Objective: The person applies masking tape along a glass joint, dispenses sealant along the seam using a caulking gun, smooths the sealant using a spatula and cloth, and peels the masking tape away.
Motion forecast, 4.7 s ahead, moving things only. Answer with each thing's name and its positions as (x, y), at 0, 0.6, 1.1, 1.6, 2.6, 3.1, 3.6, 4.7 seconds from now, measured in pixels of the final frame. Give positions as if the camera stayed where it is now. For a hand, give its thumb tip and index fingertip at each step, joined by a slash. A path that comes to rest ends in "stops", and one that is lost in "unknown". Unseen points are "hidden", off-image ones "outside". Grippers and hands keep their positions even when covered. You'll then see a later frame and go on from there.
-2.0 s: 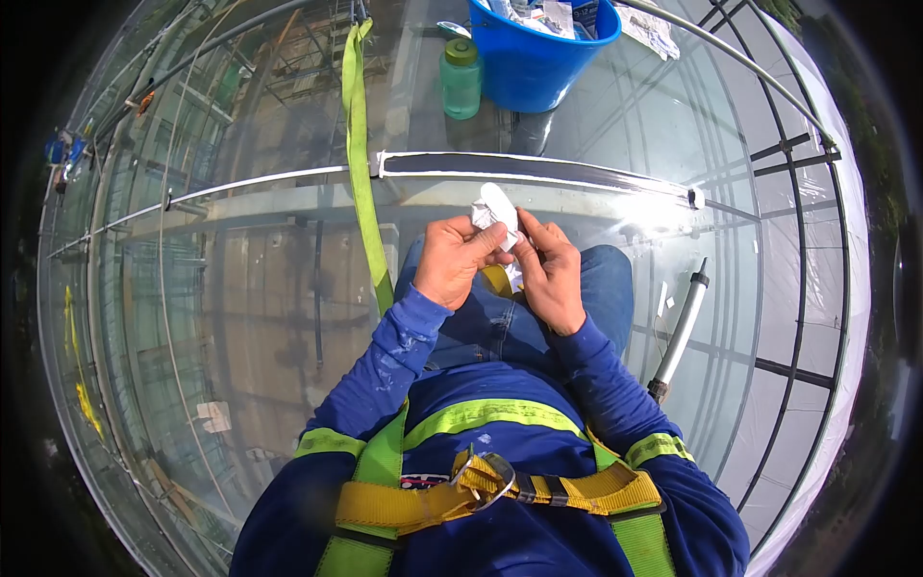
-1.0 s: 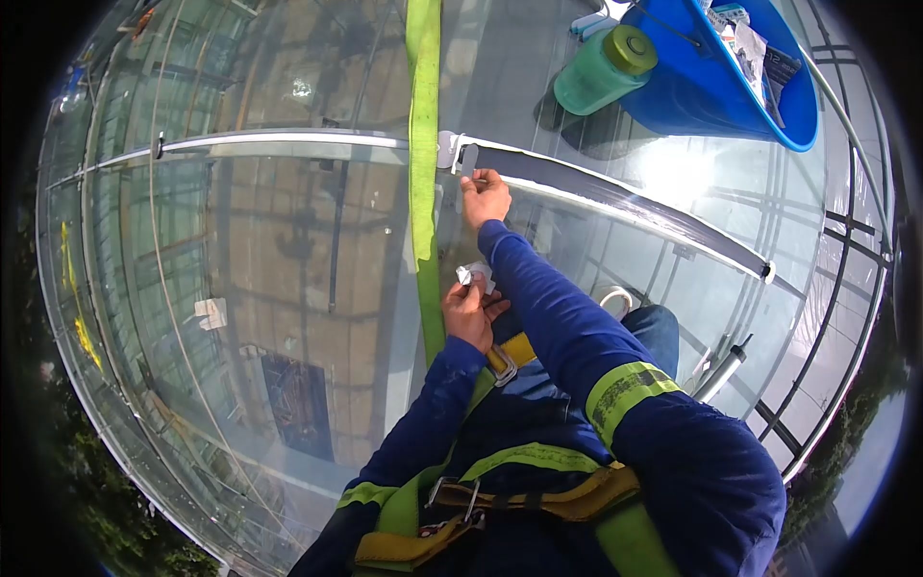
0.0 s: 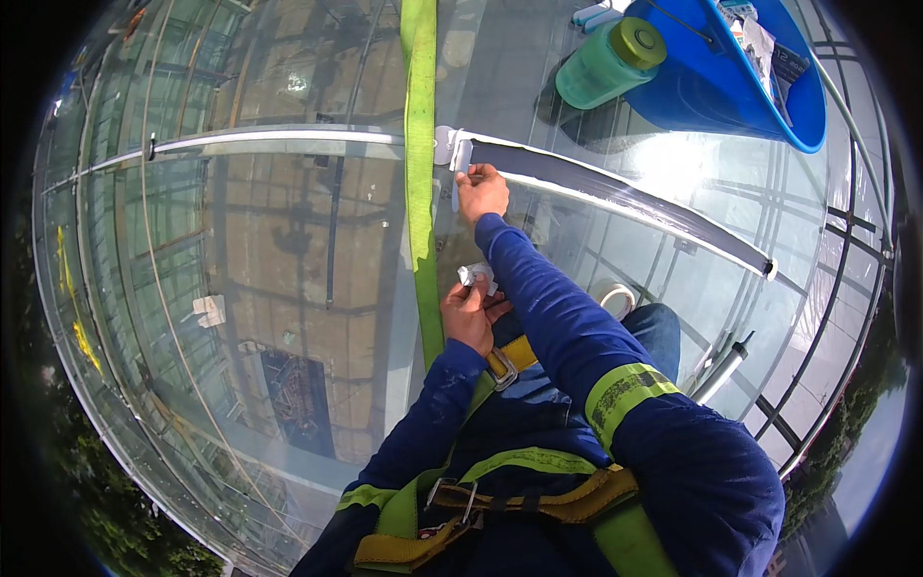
metal spatula: (461, 160) (462, 160) (463, 160) (479, 159) (552, 171) (588, 181) (625, 192) (696, 217)
crumpled white paper: (475, 276) (476, 275) (477, 276) (482, 277) (495, 272) (507, 271) (514, 270) (535, 265)
left hand: (479, 276)/(487, 279) (482, 275)/(489, 279) (483, 277)/(487, 279) (484, 275)/(490, 278) (501, 270)/(500, 274) (514, 269)/(510, 272) (523, 269)/(515, 268) (539, 262)/(537, 261)
right hand: (461, 178)/(470, 175) (462, 175)/(470, 175) (463, 175)/(469, 177) (480, 175)/(486, 175) (560, 187)/(559, 187) (595, 196)/(597, 199) (634, 208)/(632, 209) (697, 232)/(698, 235)

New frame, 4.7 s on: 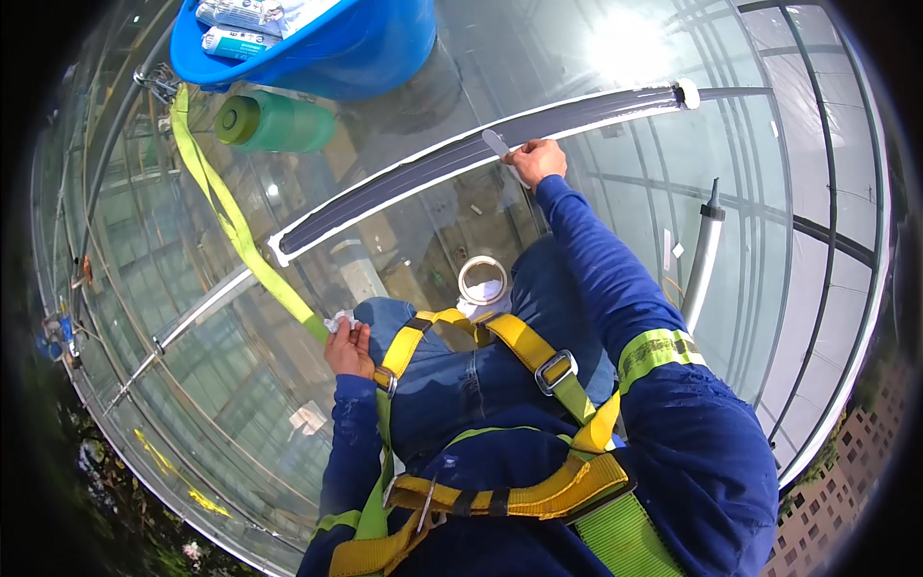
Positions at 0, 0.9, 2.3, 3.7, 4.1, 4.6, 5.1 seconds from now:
metal spatula: (498, 146) (580, 114) (677, 93) (687, 91) (698, 85) (757, 89) (585, 422)
crumpled white paper: (340, 323) (348, 310) (363, 293) (360, 293) (359, 292) (353, 303) (411, 412)
left hand: (341, 319)/(343, 318) (349, 307)/(349, 305) (361, 287)/(365, 291) (361, 287)/(364, 290) (360, 287)/(362, 289) (351, 301)/(351, 299) (413, 420)/(416, 405)
right hand: (509, 160)/(519, 159) (591, 129)/(600, 130) (680, 105)/(685, 109) (693, 105)/(693, 105) (700, 100)/(699, 102) (758, 108)/(762, 108) (595, 446)/(583, 424)

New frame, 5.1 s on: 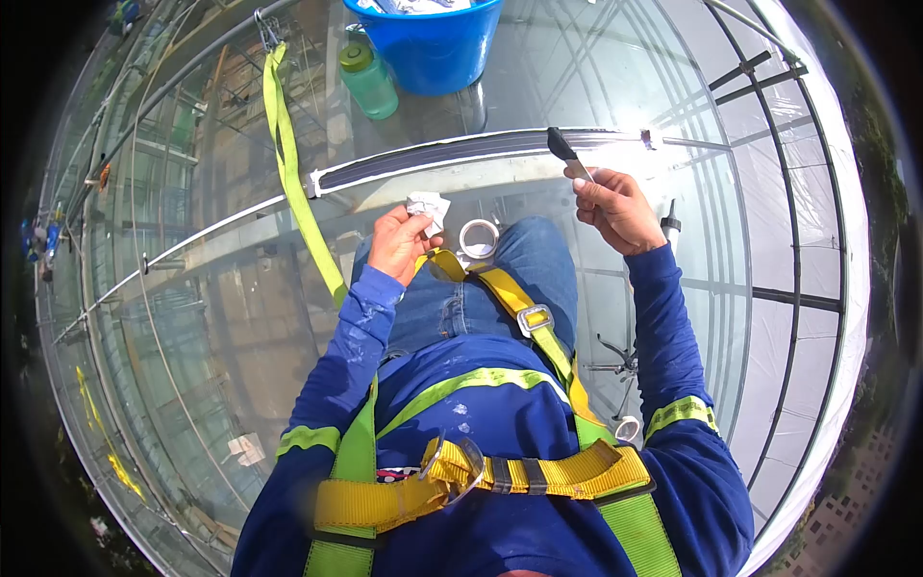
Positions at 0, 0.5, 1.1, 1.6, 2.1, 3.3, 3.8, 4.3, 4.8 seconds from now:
metal spatula: (568, 156) (490, 204) (501, 212) (495, 219) (524, 199) (626, 85) (505, 113) (574, 78) (551, 44)
crumpled white paper: (427, 211) (472, 228) (493, 220) (482, 209) (493, 172) hidden hidden hidden hidden
left hand: (428, 215)/(432, 209) (470, 240)/(481, 223) (512, 231)/(512, 231) (499, 215)/(498, 218) (499, 177)/(503, 187) (538, 60)/(534, 62) outside outside outside
right hand: (579, 181)/(568, 180) (506, 230)/(500, 218) (516, 246)/(517, 237) (513, 253)/(514, 247) (543, 230)/(543, 224) (624, 94)/(627, 97) (508, 123)/(513, 125) (574, 88)/(577, 91) (556, 54)/(560, 56)

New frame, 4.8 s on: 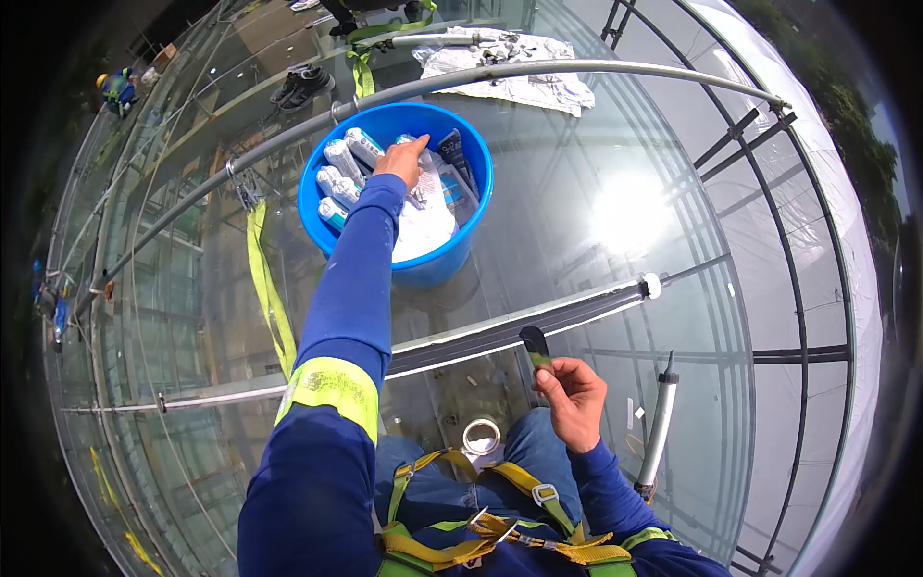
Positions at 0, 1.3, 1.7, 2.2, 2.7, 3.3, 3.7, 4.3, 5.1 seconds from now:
metal spatula: (538, 351) outside (537, 574) (538, 575) (569, 565) (552, 576) (540, 572) (538, 566) (538, 564)
printed newspaper scrap: (414, 149) outside (550, 562) (539, 559) (516, 535) (550, 573) (533, 544) (544, 566) (529, 571)
left hand: (419, 167)/(425, 140) outside (547, 569)/(552, 559) (541, 566)/(544, 555) (521, 540)/(517, 532) outside/(553, 574) (529, 541)/(527, 544) (539, 572)/(538, 569) (527, 576)/(534, 567)
right hand: (541, 374)/(547, 367) outside outside/(543, 576) outside/(545, 574) (578, 575)/(576, 571) outside outside/(546, 576) outside/(540, 573) (547, 571)/(553, 568)

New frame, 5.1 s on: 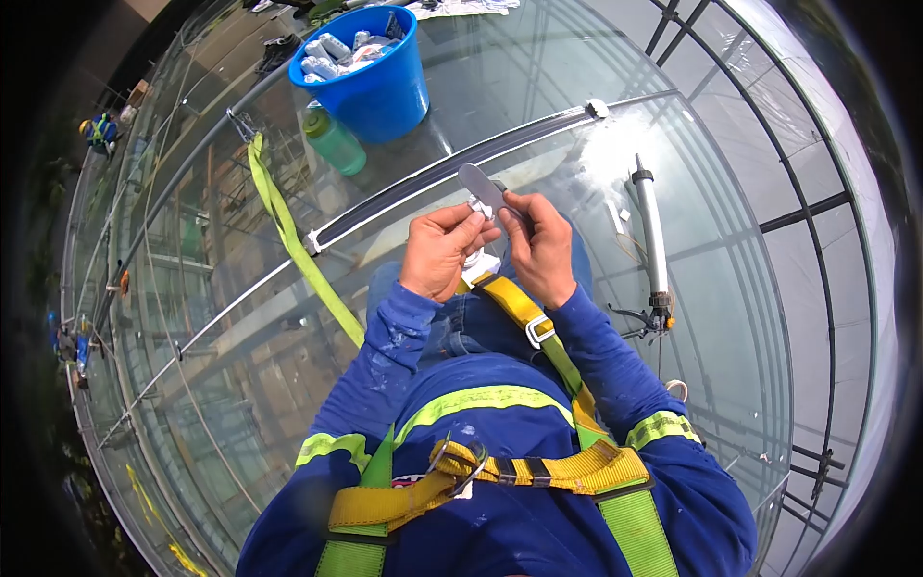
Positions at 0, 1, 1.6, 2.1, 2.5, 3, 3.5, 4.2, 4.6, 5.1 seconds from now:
metal spatula: (485, 189) (512, 178) (516, 132) (507, 13) outside (583, 156) (480, 166) (488, 187) stops
printed newspaper scrap: (480, 211) (422, 9) outside hidden hidden hidden hidden hidden hidden hidden
left hand: (478, 214)/(486, 208) (413, 21)/(406, 12) outside (467, 97)/(444, 77) (470, 98)/(443, 74) (458, 108)/(451, 97) (445, 248)/(433, 238) (319, 253)/(312, 257) (316, 248)/(315, 251) (313, 244)/(315, 248)
right hand: (506, 214)/(510, 203) (523, 209)/(522, 203) (525, 168)/(525, 168) (517, 40)/(518, 39) (482, 18)/(482, 19) (587, 180)/(590, 181) (494, 179)/(491, 174) (503, 204)/(505, 193) stops

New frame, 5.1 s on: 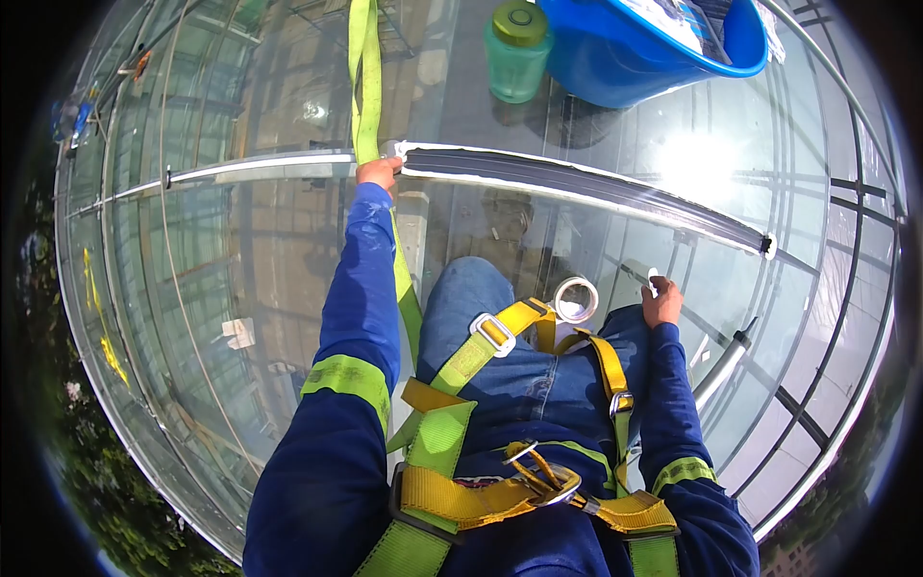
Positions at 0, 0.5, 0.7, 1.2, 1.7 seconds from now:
short masking tape piece: (399, 151) (391, 127) (357, 139) (319, 157) (395, 124)
long masking tape strip: (598, 170) (598, 170) (598, 170) (585, 172) (629, 185)
left hand: (397, 158)/(396, 160) (384, 138)/(382, 138) (345, 145)/(341, 144) (310, 164)/(309, 161) (382, 144)/(383, 143)
right hand: (645, 289)/(653, 280) (644, 265)/(651, 256) (523, 182)/(525, 169) (397, 146)/(399, 143) (454, 147)/(455, 141)

